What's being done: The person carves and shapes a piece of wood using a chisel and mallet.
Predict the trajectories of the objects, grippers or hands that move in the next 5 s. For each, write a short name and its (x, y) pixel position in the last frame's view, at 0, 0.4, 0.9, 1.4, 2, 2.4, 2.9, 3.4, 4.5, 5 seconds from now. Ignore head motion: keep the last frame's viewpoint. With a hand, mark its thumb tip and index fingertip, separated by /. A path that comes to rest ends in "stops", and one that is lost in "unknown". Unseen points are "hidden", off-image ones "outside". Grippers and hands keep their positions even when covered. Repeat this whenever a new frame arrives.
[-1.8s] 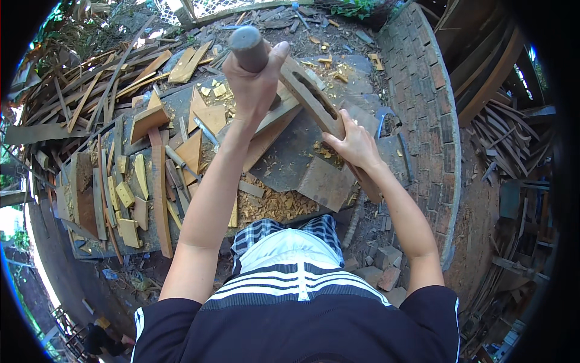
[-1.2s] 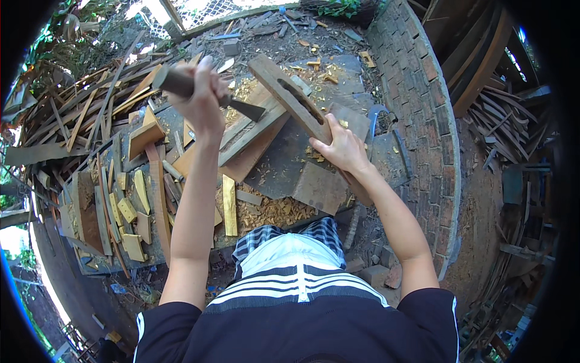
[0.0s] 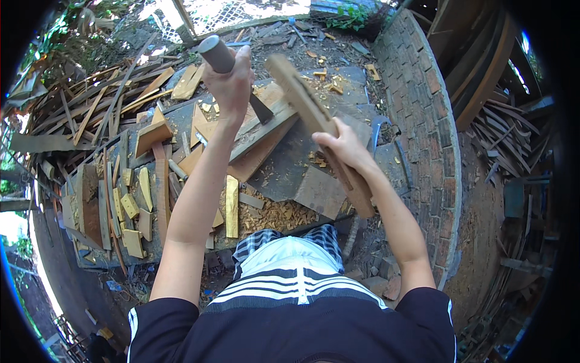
wide chisel with round handle: (236, 80) (242, 81) (246, 76) (262, 81) (233, 82) (248, 76) (247, 81) (248, 83) (249, 81) (275, 79)
long brown slotted wooden beam (mallet): (326, 132) (305, 94) (327, 96) (319, 138) (315, 134) (313, 135) (314, 135) (314, 135) (317, 136) (348, 102)
left hand: (248, 48)/(238, 56) (261, 62)/(253, 65) (269, 67)/(260, 68) (295, 78)/(279, 81) (241, 46)/(244, 57) (205, 33)/(259, 50) (197, 52)/(255, 71) (189, 62)/(258, 72) (255, 78)/(269, 72) (297, 75)/(291, 74)
right hand: (317, 136)/(331, 119) (314, 125)/(324, 80) (312, 140)/(327, 89) (312, 149)/(328, 128) (313, 151)/(329, 128) (310, 152)/(330, 128) (310, 152)/(330, 128) (310, 153)/(330, 129) (311, 152)/(328, 130) (338, 114)/(345, 97)

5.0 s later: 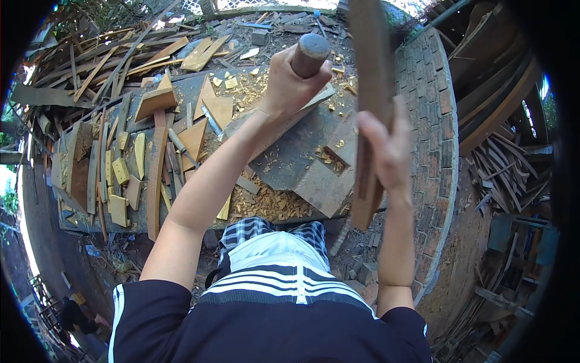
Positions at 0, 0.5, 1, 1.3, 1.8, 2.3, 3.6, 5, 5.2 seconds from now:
wide chisel with round handle: (304, 65) (354, 84) (331, 98) (329, 100) (332, 104) (274, 90) (252, 62) (298, 45) (305, 45)
long brown slotted wooden beam (mallet): (374, 104) (475, 97) (394, 96) (401, 100) (416, 101) (324, 125) (321, 125) (358, 62) (452, 48)
left hand: (328, 67)/(322, 65) (366, 96)/(363, 76) (370, 101)/(362, 86) (373, 101)/(365, 88) (368, 111)/(362, 97) (298, 69)/(292, 76) (258, 28)/(249, 32) (318, 50)/(302, 30) (318, 46)/(305, 26)
right hand: (364, 114)/(372, 99) (437, 158)/(464, 118) (389, 165)/(409, 131) (388, 164)/(409, 131) (390, 165)/(410, 142) (321, 144)/(340, 124) (317, 146)/(337, 128) (362, 97)/(377, 65) (418, 83)/(423, 47)

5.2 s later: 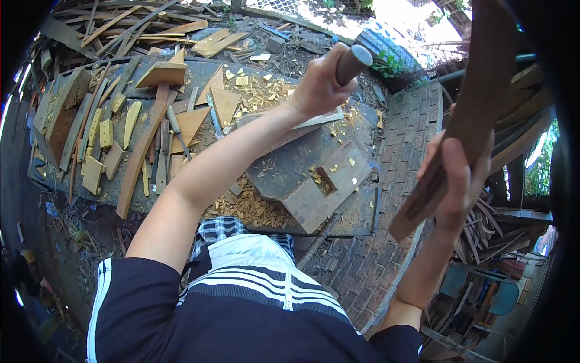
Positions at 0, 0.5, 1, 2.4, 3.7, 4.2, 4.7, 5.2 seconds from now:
wide chisel with round handle: (343, 74) (325, 63) (304, 61) (304, 68) (337, 73) (331, 72) (270, 70) (295, 71)
long brown slotted wooden beam (mallet): (467, 123) (357, 136) (328, 144) (326, 145) (443, 142) (382, 117) (326, 142) (323, 143)
left hand: (353, 79)/(350, 59) (344, 64)/(335, 48) (324, 39)/(316, 29) (333, 55)/(322, 50) (353, 75)/(348, 63) (348, 76)/(347, 56) (277, 35)/(267, 37) (320, 61)/(313, 59)
right hand: (437, 140)/(445, 113) (348, 145)/(360, 138) (323, 160)/(343, 149) (319, 158)/(340, 149) (425, 136)/(427, 107) (377, 132)/(394, 108) (317, 155)/(338, 146) (313, 153)/(337, 143)

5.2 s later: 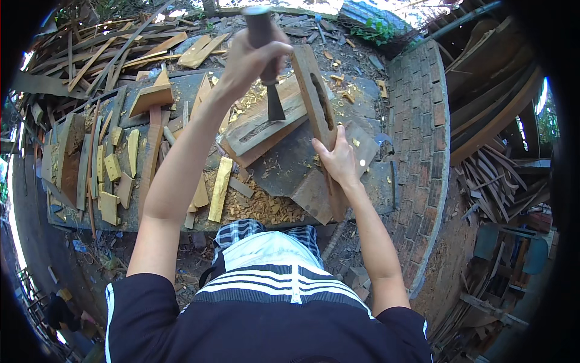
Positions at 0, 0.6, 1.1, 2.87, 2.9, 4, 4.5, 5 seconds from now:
wide chisel with round handle: (267, 65) (315, 58) (302, 78) (329, 124) (317, 119) (213, 73) (255, 65) (240, 70)
long brown slotted wooden beam (mallet): (324, 129) (318, 135) (319, 137) (420, 159) (382, 148) (320, 131) stops
left hand: (290, 48)/(283, 47) (351, 46)/(344, 42) (344, 60)/(326, 67) (370, 150)/(372, 134) (368, 149)/(370, 133) (204, 34)/(205, 50) (261, 29)/(234, 15) (236, 30)/(226, 36)
right hand: (314, 142)/(338, 126) (310, 143)/(331, 130) (309, 145)/(330, 132) (370, 220)/(390, 193) (363, 215)/(384, 189) (318, 152)/(337, 134) (316, 152)/(334, 135) (314, 152)/(331, 137)

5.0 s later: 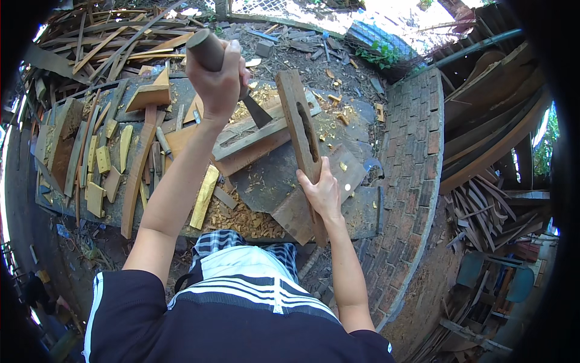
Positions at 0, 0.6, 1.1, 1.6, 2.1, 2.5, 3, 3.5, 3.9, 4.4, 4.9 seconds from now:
wide chisel with round handle: (234, 83) (255, 76) (256, 79) (273, 66) (243, 72) (261, 71) (195, 130) (202, 151) (136, 206) (129, 266) (142, 273)
long brown slotted wooden beam (mallet): (306, 152) (313, 155) (339, 85) (373, 65) (317, 131) (307, 142) (334, 162) (333, 181) stops
grey wooden block with carved groove: (266, 127) (266, 127) (266, 127) (266, 127) (266, 127) (266, 127) (266, 127) (266, 127) (201, 195) (209, 214) (262, 194)
left hand: (236, 43)/(224, 47) (268, 44)/(256, 34) (274, 53)/(257, 40) (289, 57)/(276, 37) (253, 44)/(240, 39) (282, 40)/(271, 43) (214, 139)/(207, 107) (213, 161)/(211, 131) (156, 201)/(148, 174) (123, 238)/(116, 226) (142, 245)/(134, 234)
right hand: (300, 173)/(320, 159) (307, 169)/(317, 160) (320, 88)/(338, 66) (341, 72)/(361, 34) (310, 142)/(331, 129) (302, 157)/(329, 139) (322, 180)/(345, 173) (306, 164)/(325, 133) (247, 207)/(247, 175) (253, 216)/(228, 232) (292, 199)/(263, 211)

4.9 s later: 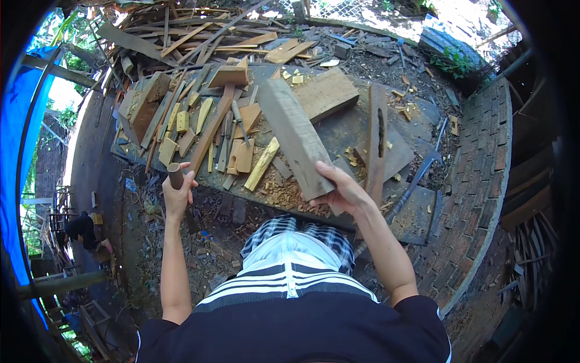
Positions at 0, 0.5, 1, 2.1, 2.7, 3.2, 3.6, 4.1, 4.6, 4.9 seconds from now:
wide chisel with round handle: (183, 196) (187, 198) (194, 172) (288, 52) (288, 47) (291, 49) (300, 51) stops
long brown slotted wooden beam (mallet): (376, 154) (376, 154) (376, 154) (376, 154) (387, 163) (359, 28) (370, 6) (351, 5) (354, 26) (363, 80)
grey wooden block with carved groove: (295, 139) (310, 98) stops
left hand: (191, 172)/(189, 164) (196, 180)/(194, 174) (207, 164)/(203, 159) (311, 34)/(303, 44) (307, 20)/(301, 33) (308, 25)/(302, 30) (314, 32)/(309, 36) (317, 33)/(312, 36) stops
right hand: (327, 156)/(304, 169) (352, 101)/(336, 81) (312, 79)/(320, 80) (368, 169)/(395, 152) (379, 173)/(402, 163) (345, 11)/outside outside (325, 5)/outside (340, 34)/(355, 6) (365, 99)/(388, 69)

